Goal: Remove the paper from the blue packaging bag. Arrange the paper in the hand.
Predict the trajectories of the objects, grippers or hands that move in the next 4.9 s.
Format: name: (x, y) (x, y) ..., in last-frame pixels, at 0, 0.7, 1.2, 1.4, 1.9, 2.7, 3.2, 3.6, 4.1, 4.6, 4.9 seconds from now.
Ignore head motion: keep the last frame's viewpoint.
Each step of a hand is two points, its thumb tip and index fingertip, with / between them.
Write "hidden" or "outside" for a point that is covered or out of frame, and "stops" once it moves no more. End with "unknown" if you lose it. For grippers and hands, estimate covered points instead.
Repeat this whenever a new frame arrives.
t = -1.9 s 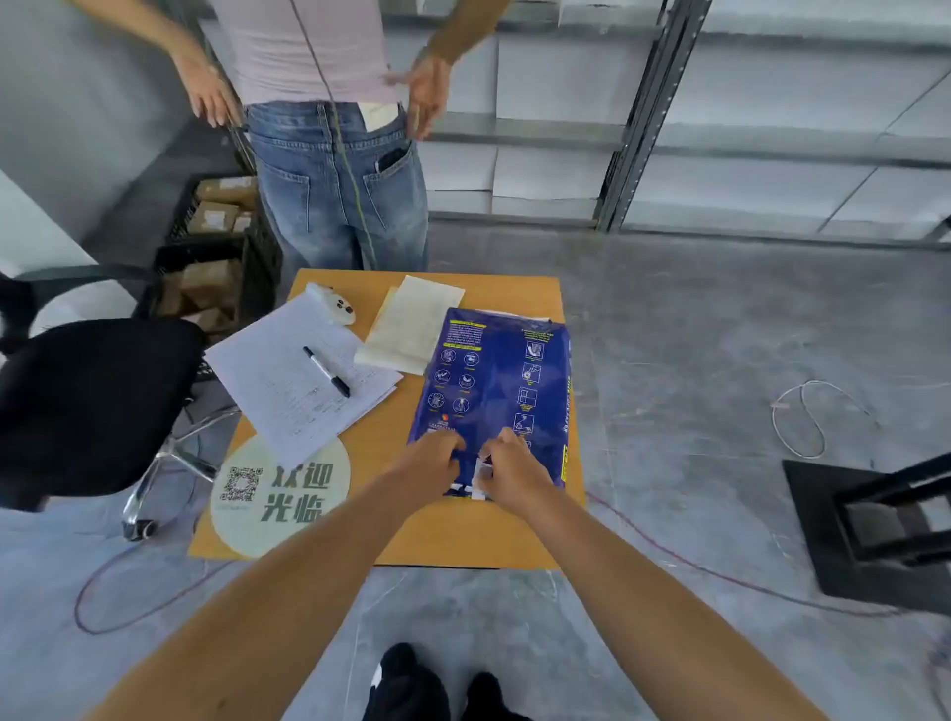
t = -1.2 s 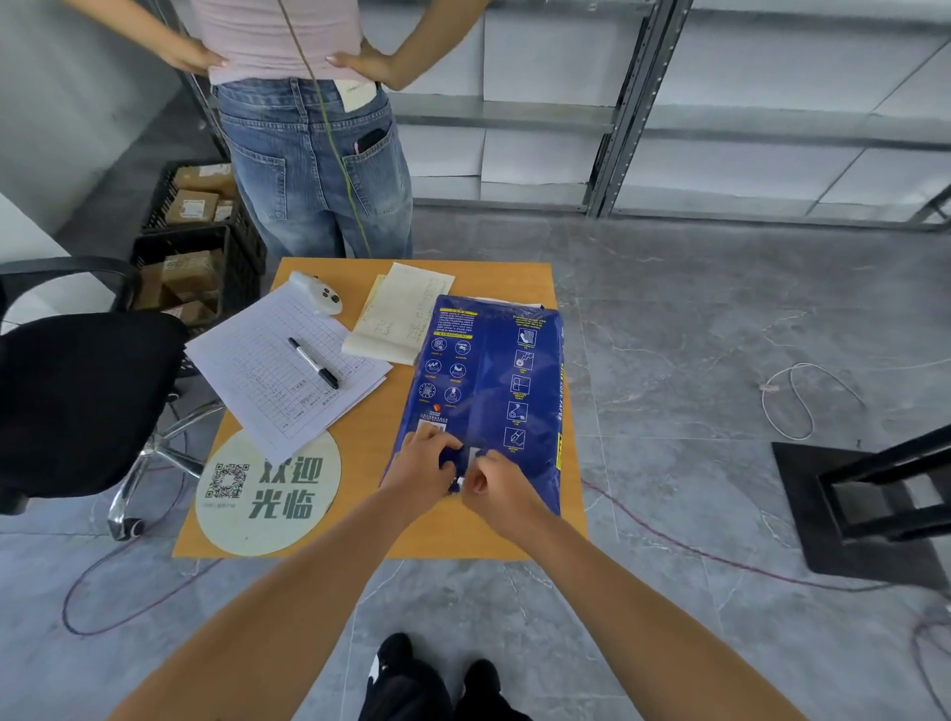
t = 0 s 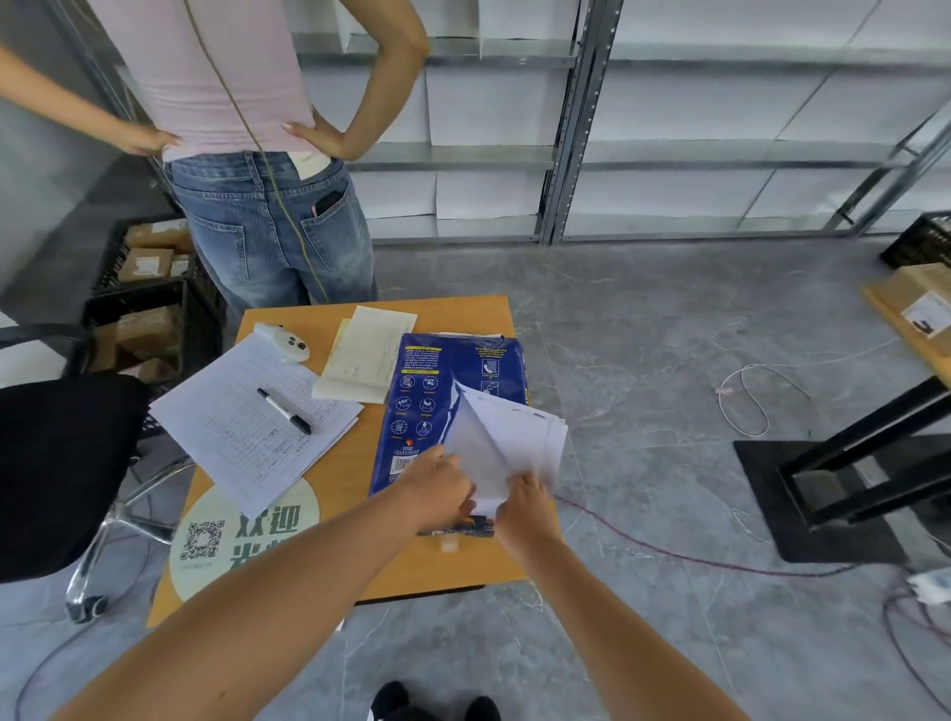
blue paper packaging bag: (453, 416) (456, 417) (457, 417) (457, 417) (455, 415) (457, 413) (456, 413) (451, 392) stops
stack of blank white paper: (473, 449) (473, 449) (473, 449) (473, 449) (473, 449) (473, 449) (442, 462) (440, 477) (436, 495) (434, 508) (402, 602)
left hand: (470, 489)/(458, 494) (373, 498)/(374, 508) (376, 497)/(374, 501) (380, 503)/(375, 504) (371, 499)/(378, 502) (380, 484)/(370, 499) (384, 479)/(373, 501) (395, 510)/(386, 511) (381, 489)/(385, 491) (391, 497)/(396, 498) (370, 552)/(382, 538)
right hand: (515, 509)/(509, 482) (528, 502)/(531, 501) (522, 509)/(529, 505) (519, 500)/(527, 502) (524, 499)/(531, 502) (514, 501)/(524, 494) (514, 502)/(519, 492) (518, 530)/(513, 519) (494, 557)/(490, 552) (498, 505)/(504, 503) (497, 565)/(507, 547)

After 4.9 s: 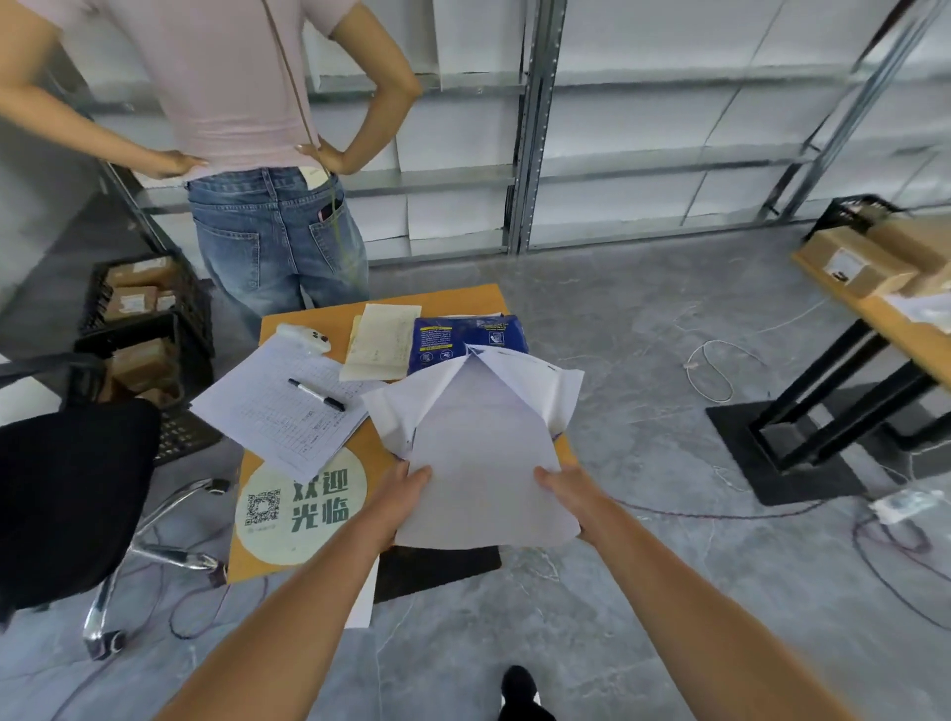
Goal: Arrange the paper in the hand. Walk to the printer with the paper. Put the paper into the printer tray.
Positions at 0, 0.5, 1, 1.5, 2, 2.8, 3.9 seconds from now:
stack of blank white paper: (483, 461) (507, 513) hidden hidden hidden hidden hidden
left hand: (430, 470)/(434, 465) (397, 483)/(415, 446) outside unknown
right hand: (533, 471)/(537, 463) (603, 562)/(595, 527) unknown

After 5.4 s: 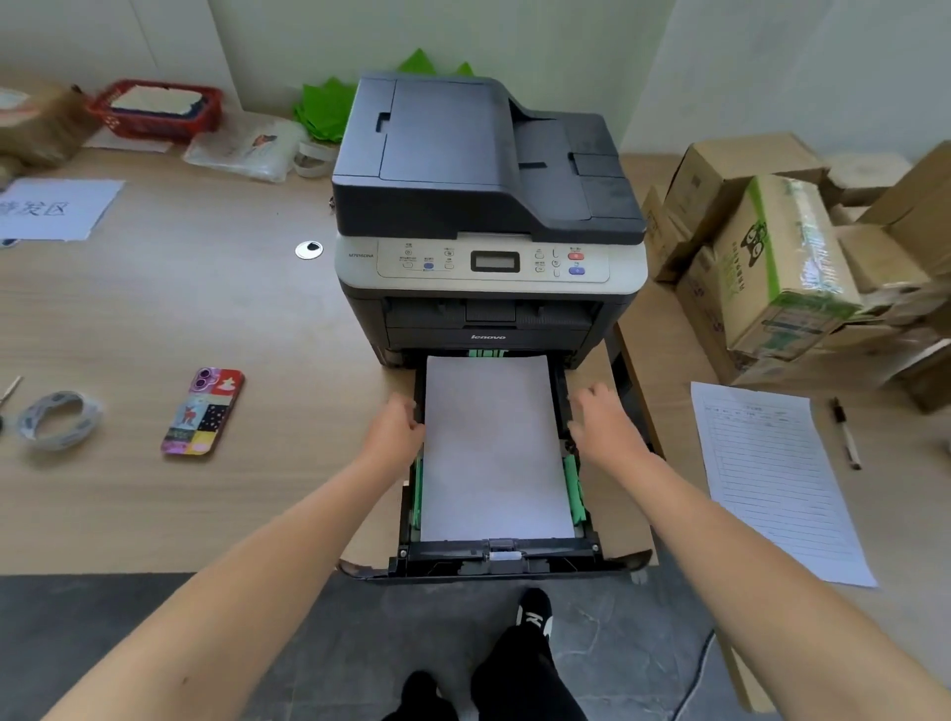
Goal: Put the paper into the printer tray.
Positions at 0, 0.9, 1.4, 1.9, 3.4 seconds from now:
black printer paper tray: (495, 476) (495, 476) (495, 476) (500, 459) (480, 401)
left hand: (414, 427)/(411, 408) (406, 511)/(412, 484) (408, 505)/(416, 480) (478, 579)/(478, 542) (428, 383)/(435, 389)
right hand: (575, 423)/(573, 399) (586, 488)/(585, 465) (586, 491)/(577, 468) (574, 479)/(561, 465) (543, 391)/(531, 389)

